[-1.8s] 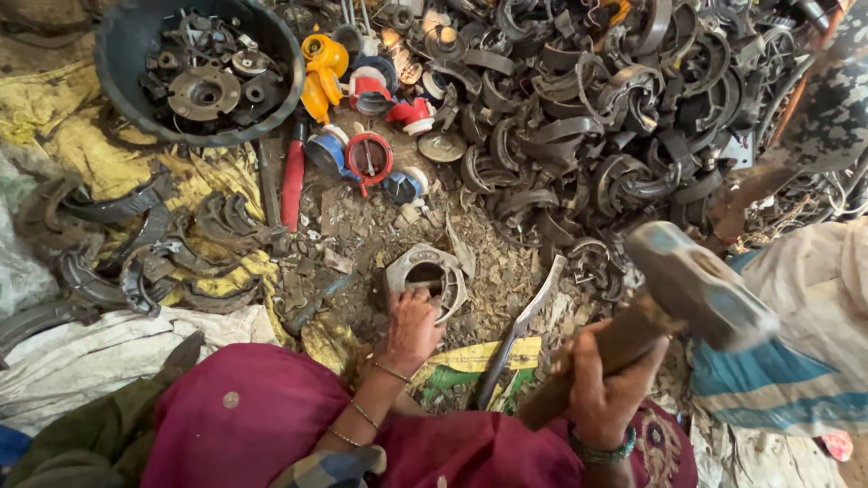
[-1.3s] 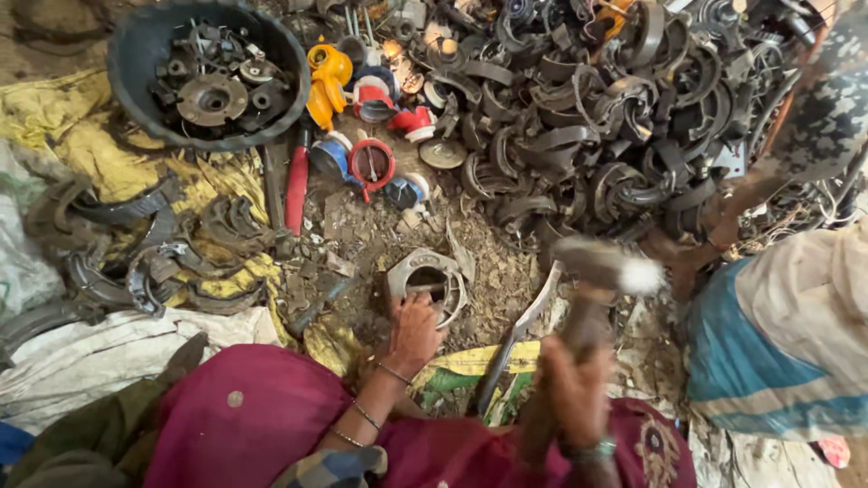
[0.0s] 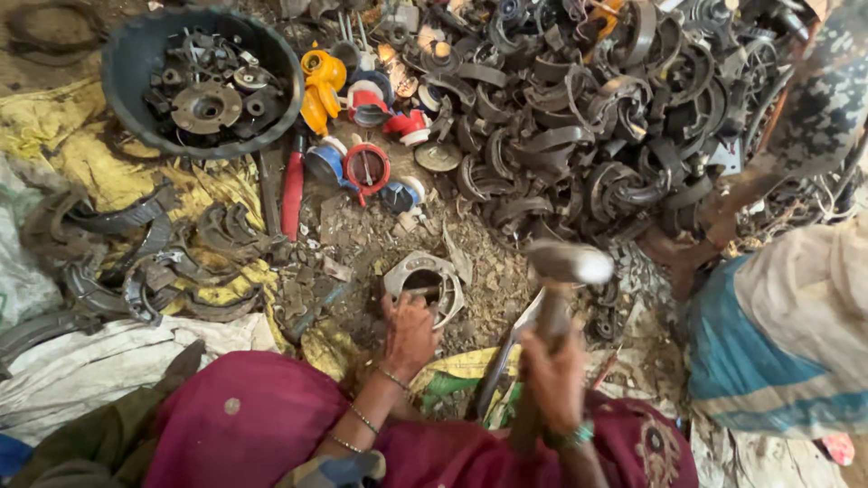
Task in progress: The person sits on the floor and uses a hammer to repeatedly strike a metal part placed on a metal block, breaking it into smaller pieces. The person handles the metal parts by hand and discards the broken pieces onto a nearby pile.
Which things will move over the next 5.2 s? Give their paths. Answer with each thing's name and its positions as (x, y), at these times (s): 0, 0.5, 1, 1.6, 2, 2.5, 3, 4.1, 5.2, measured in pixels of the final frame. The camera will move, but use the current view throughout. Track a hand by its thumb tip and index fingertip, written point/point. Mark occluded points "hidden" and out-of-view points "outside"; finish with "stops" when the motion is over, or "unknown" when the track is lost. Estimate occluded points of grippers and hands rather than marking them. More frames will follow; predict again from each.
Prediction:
hammer with wooden handle: (555, 309) (490, 334) (536, 329) (635, 329) (582, 319) (501, 339) (595, 327) (547, 325) (584, 337)
left hand: (440, 330)/(433, 314) (431, 329)/(421, 320) (443, 327)/(434, 311) (445, 324)/(436, 305) (434, 321)/(437, 301) (434, 314)/(439, 303) (436, 321)/(438, 308) (432, 312)/(438, 301) (433, 314)/(437, 303)
right hand: (528, 335)/(541, 328) (479, 351)/(495, 330) (509, 339)/(521, 332) (540, 329)/(557, 322) (551, 345)/(563, 337) (485, 355)/(501, 344) (546, 334)/(574, 331) (531, 358)/(540, 346) (539, 360)/(562, 335)

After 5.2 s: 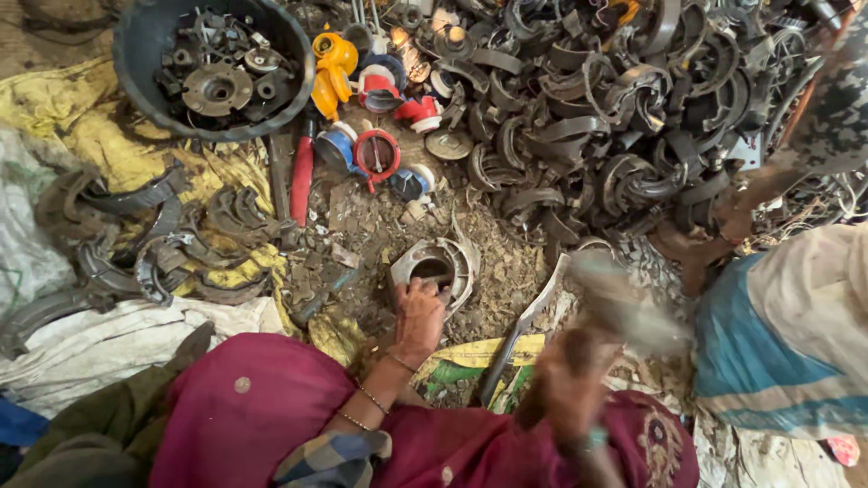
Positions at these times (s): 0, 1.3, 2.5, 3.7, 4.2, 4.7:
hammer with wooden handle: (594, 332) (769, 363) (518, 326) stops
curved metal brake shoe: (462, 272) (460, 262) (465, 265) (464, 272) (452, 302) (438, 301)
left hand: (441, 303)/(446, 292) (447, 293)/(448, 290) (452, 300)/(455, 284) (446, 297)/(452, 278) (453, 294)/(460, 276) (476, 341)/(443, 337)
right hand: (548, 353)/(572, 329) (626, 334)/(633, 323) (509, 338)/(513, 342) stops

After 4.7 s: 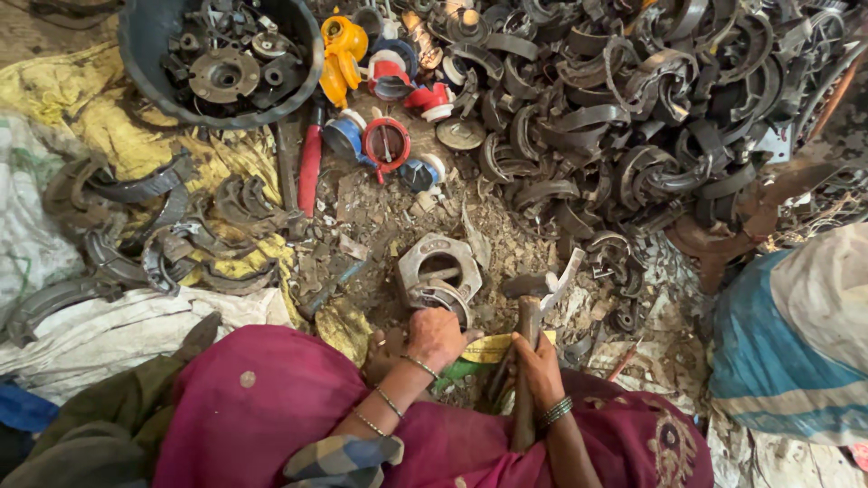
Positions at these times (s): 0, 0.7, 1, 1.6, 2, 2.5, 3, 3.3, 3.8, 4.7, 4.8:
hammer with wooden handle: (529, 325) (528, 327) (523, 327) (585, 316) (650, 311) (528, 320) (508, 318) (603, 306) (511, 332) (596, 316) (664, 315)
curved metal brake shoe: (443, 297) (458, 272) (467, 272) (467, 276) (467, 276) (465, 275) (461, 273) (468, 272) (463, 282) (464, 271) (463, 271)
left hand: (482, 338)/(449, 333) (450, 319)/(439, 299) (449, 295)/(445, 291) (443, 306)/(441, 305) (444, 307)/(443, 305) (442, 308)/(442, 304) (441, 301)/(440, 299) (445, 302)/(446, 295) (448, 307)/(447, 305) (444, 305)/(446, 294) (446, 302)/(448, 290)
right hand: (515, 336)/(518, 340) (515, 336)/(518, 340) (509, 342)/(515, 339) (542, 338)/(552, 332) (596, 336)/(610, 327) (511, 353)/(526, 337) (500, 338)/(513, 334) (571, 336)/(586, 328) (496, 354)/(510, 340) (568, 344)/(582, 334) (611, 333)/(632, 324)

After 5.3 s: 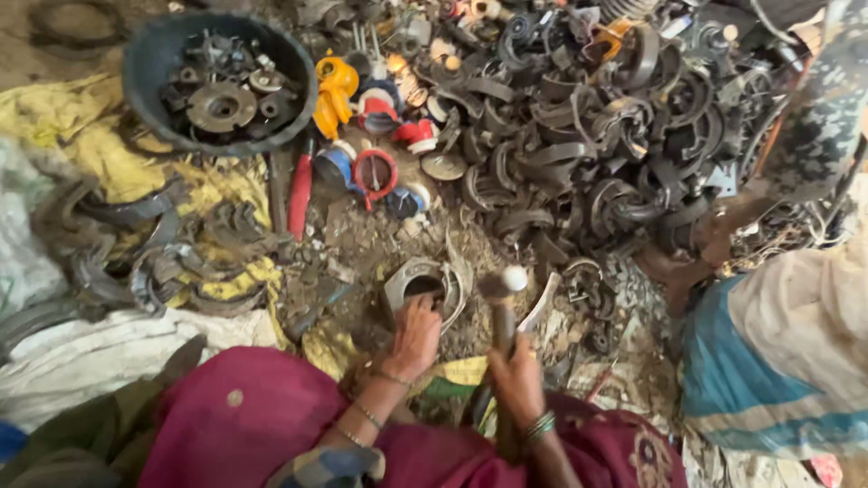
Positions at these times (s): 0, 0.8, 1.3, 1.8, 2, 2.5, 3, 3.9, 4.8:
hammer with wooden handle: (503, 325) (518, 325) (578, 331) (668, 328) (670, 331) (585, 321) (490, 347) (542, 327) (703, 338)
left hand: (435, 312)/(436, 301) (425, 320)/(425, 317) (439, 314)/(438, 304) (436, 315)/(433, 310) (435, 314)/(434, 307) stops
right hand: (488, 344)/(505, 336) (503, 363)/(511, 358) (539, 352)/(546, 350) (621, 346)/(631, 331) (587, 340)/(604, 325) (560, 354)/(571, 352) (478, 371)/(495, 358) (526, 359)/(536, 347) (637, 367)/(648, 350)

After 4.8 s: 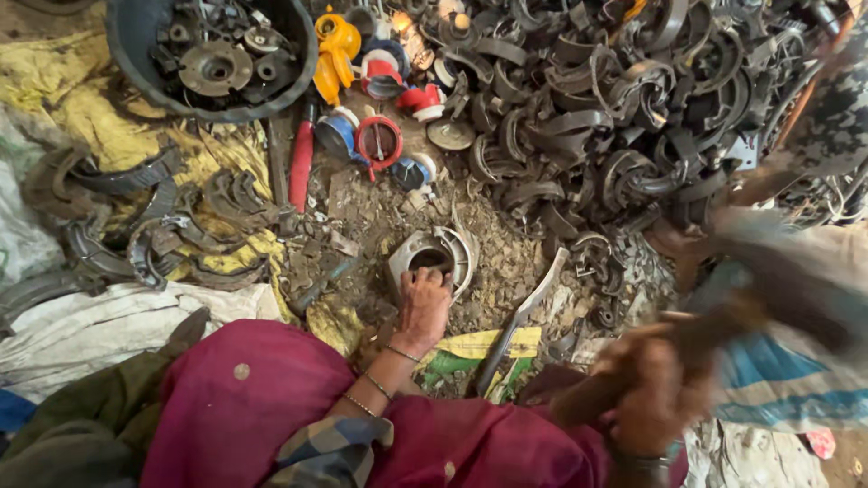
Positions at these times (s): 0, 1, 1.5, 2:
hammer with wooden handle: (726, 320) (534, 331) (759, 330) (510, 317)
left hand: (446, 291)/(446, 281) (440, 294)/(444, 284) (440, 295)/(439, 287) (441, 311)/(441, 288)
right hand: (653, 348)/(665, 331) (510, 345)/(515, 342) (659, 342)/(667, 329) (500, 341)/(505, 342)

